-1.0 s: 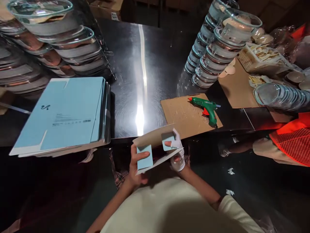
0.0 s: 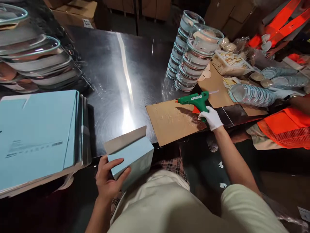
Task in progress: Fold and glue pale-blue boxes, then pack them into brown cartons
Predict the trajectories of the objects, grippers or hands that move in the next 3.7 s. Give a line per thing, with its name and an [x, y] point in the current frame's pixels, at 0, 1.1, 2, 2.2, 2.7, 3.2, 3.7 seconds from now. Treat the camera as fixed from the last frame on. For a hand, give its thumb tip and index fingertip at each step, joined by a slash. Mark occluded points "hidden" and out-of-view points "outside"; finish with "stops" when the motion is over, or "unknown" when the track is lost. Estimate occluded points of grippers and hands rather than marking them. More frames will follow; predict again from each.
pale-blue box: [130, 157] [163, 153] [151, 153] [150, 154] [149, 151] [152, 152] [147, 159]
green hot glue gun: [196, 102] [201, 132] [169, 145] [169, 145] [189, 127] [190, 123] [192, 118]
left hand: [127, 164]/[123, 161] [160, 153]/[159, 147] [152, 150]/[148, 144] [151, 150]/[147, 144] [145, 152]/[141, 146] [145, 155]/[141, 148] [140, 156]/[137, 152]
right hand: [197, 112]/[201, 111] [199, 140]/[201, 139] [163, 153]/[166, 152] [164, 152]/[167, 151] [181, 135]/[185, 136] unknown

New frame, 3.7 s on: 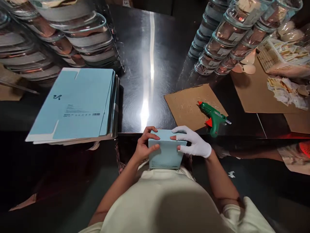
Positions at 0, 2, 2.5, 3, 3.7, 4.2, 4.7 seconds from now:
pale-blue box: [166, 149] hidden [232, 65] [214, 89] [172, 114] [168, 116] [163, 134]
green hot glue gun: [212, 115] [212, 115] [212, 115] [212, 115] [212, 115] [214, 114] [224, 119]
lidded glass container: [248, 10] hidden outside [217, 55] [175, 116] hidden hidden

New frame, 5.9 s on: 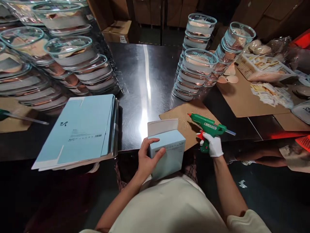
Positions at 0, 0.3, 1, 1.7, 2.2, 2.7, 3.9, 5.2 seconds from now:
pale-blue box: [167, 151] [169, 155] [165, 154] [142, 91] stops
green hot glue gun: [207, 127] [204, 120] [209, 127] [209, 127] [209, 127] [209, 127] [209, 127] [189, 130]
brown cardboard mat: [188, 122] [188, 122] [188, 122] [188, 122] [188, 122] [188, 122] [188, 122] [170, 130]
lidded glass container: [200, 61] [200, 61] [200, 61] [200, 61] [200, 61] [200, 61] [231, 66] [230, 63]
stack of lidded glass containers: [192, 77] [192, 77] [192, 77] [192, 77] [192, 77] [192, 77] [221, 79] [219, 77]
left hand: [163, 148]/[159, 143] [164, 149]/[159, 144] [155, 142]/[155, 142] [57, 118]/[45, 120] [72, 115]/[37, 99] [191, 93]/[174, 78] [187, 104]/[183, 97] [167, 141]/[156, 127]
right hand: [202, 131]/[201, 134] [197, 127]/[198, 125] [176, 150]/[172, 134] [145, 87]/[148, 86] [216, 46]/[223, 48] [215, 96]/[217, 97] [220, 86]/[244, 62] [189, 145]/[196, 136]

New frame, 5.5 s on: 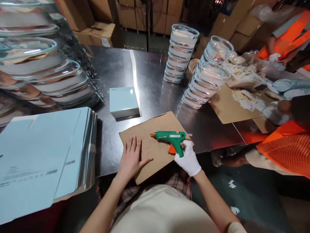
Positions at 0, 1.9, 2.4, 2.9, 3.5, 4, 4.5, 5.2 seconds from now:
pale-blue box: [39, 159] [39, 159] [39, 159] [41, 153] [121, 193] [121, 200] [145, 193] [144, 180]
lidded glass container: [213, 74] [213, 74] [219, 95] [218, 101] stops
stack of lidded glass containers: [203, 87] [203, 87] [206, 109] [203, 115] stops
left hand: [151, 156]/[140, 138] [135, 148]/[131, 139] [121, 160]/[119, 149] outside [99, 207]/[100, 202] [105, 222]/[103, 200] [135, 225]/[135, 193] [137, 197]/[134, 188]

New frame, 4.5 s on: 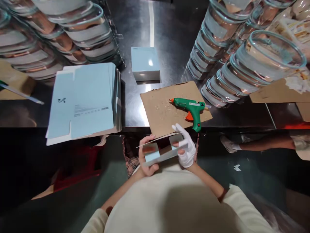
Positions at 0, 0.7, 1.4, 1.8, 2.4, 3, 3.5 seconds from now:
pale-blue box: [163, 148] [163, 138] [171, 136] [168, 137] [168, 138] [165, 144] [179, 119]
green hot glue gun: [190, 108] [189, 108] [192, 120] [195, 130] [197, 102] stops
left hand: [157, 163]/[156, 145] [158, 147]/[155, 140] [171, 136]/[168, 130] [167, 137]/[163, 131] [161, 139]/[158, 133] [157, 139]/[157, 138] [146, 126]/[135, 123]
right hand: [176, 147]/[173, 130] [192, 117]/[196, 118] unknown

